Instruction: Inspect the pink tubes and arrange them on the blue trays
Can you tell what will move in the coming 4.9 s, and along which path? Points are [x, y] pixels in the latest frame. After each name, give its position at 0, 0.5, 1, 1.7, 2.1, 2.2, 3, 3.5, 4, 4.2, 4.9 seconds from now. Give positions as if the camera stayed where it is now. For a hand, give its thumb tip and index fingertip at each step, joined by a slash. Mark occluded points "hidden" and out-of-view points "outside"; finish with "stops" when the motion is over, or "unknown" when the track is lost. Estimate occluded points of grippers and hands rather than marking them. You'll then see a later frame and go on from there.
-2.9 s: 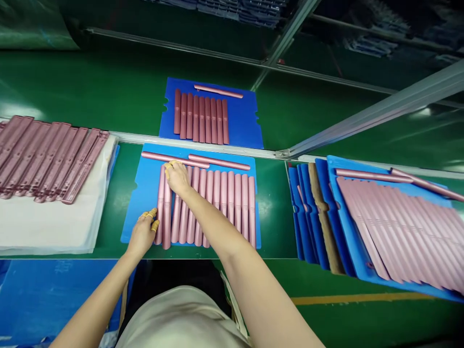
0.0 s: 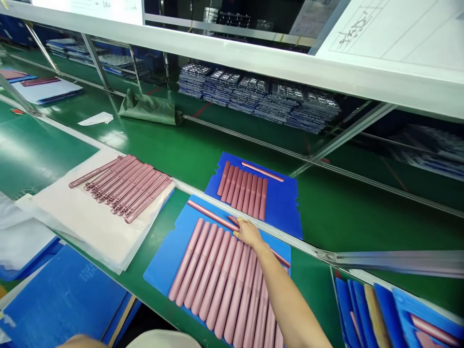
pink tube: [213, 216] [205, 230] [215, 273] [228, 298] [230, 315] [228, 317] [221, 278] [240, 279] [188, 257] [178, 252] [178, 252]
pink tube: [259, 242] [232, 238] outside outside outside [308, 344] outside outside [257, 275] [224, 265] [193, 261]
right hand: [235, 232]/[235, 221] [226, 247]/[229, 235] [306, 329]/[301, 291] outside/[324, 325] outside outside outside outside/[255, 318] [256, 295]/[258, 280] [218, 285]/[228, 271] [191, 279]/[199, 262]

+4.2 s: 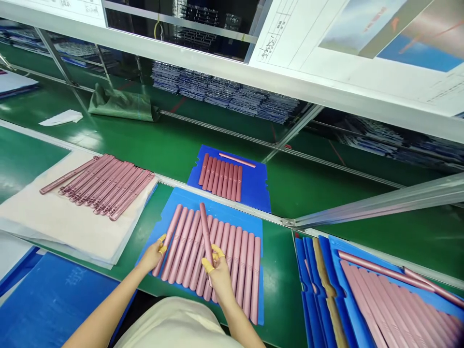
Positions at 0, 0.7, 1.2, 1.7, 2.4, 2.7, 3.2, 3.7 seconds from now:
pink tube: [207, 239] [182, 242] [159, 238] [162, 237] [164, 232] stops
left hand: [170, 247]/[170, 238] [165, 245]/[169, 233] [162, 231]/[164, 223] [164, 232]/[167, 225] [179, 246]/[178, 228] [181, 251]/[184, 234] [191, 258]/[201, 246] [191, 258]/[202, 251]
right hand: [204, 257]/[212, 246] [180, 258]/[187, 243] [155, 265]/[159, 243] [182, 266]/[179, 253] [195, 277]/[194, 262] [199, 280]/[197, 264] [201, 282]/[200, 265] [212, 284]/[212, 267]

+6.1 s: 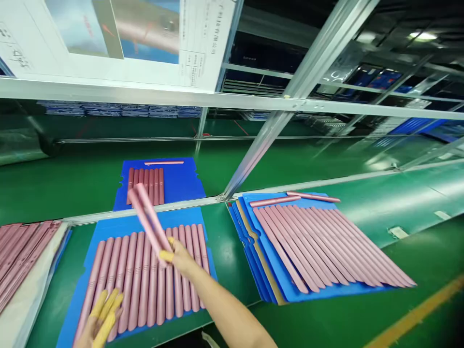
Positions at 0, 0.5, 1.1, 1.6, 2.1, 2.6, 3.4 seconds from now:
pink tube: [120, 280] [120, 280] [120, 280] [120, 280] [120, 280] [120, 280] [127, 288]
pink tube: [102, 278] [102, 278] [102, 278] [102, 278] [102, 278] [102, 278] [101, 294]
pink tube: [92, 285] [92, 285] [92, 285] [92, 285] [92, 285] [92, 285] [92, 299]
pair of pink tubes: [151, 224] [102, 326] outside outside [157, 233] [172, 224] [162, 225]
light blue tray: [144, 276] [144, 276] [144, 276] [144, 276] [144, 276] [144, 276] [156, 268]
left hand: [108, 303]/[107, 283] [108, 289]/[114, 258] [95, 310]/[103, 271] [85, 313]/[91, 273] [151, 259]/[145, 250] [108, 343]/[109, 340] [115, 330]/[116, 321]
right hand: [156, 252]/[159, 243] [166, 342]/[143, 337] outside outside/[150, 310] [181, 239]/[181, 236] [182, 223]/[186, 222] [172, 220]/[166, 217]

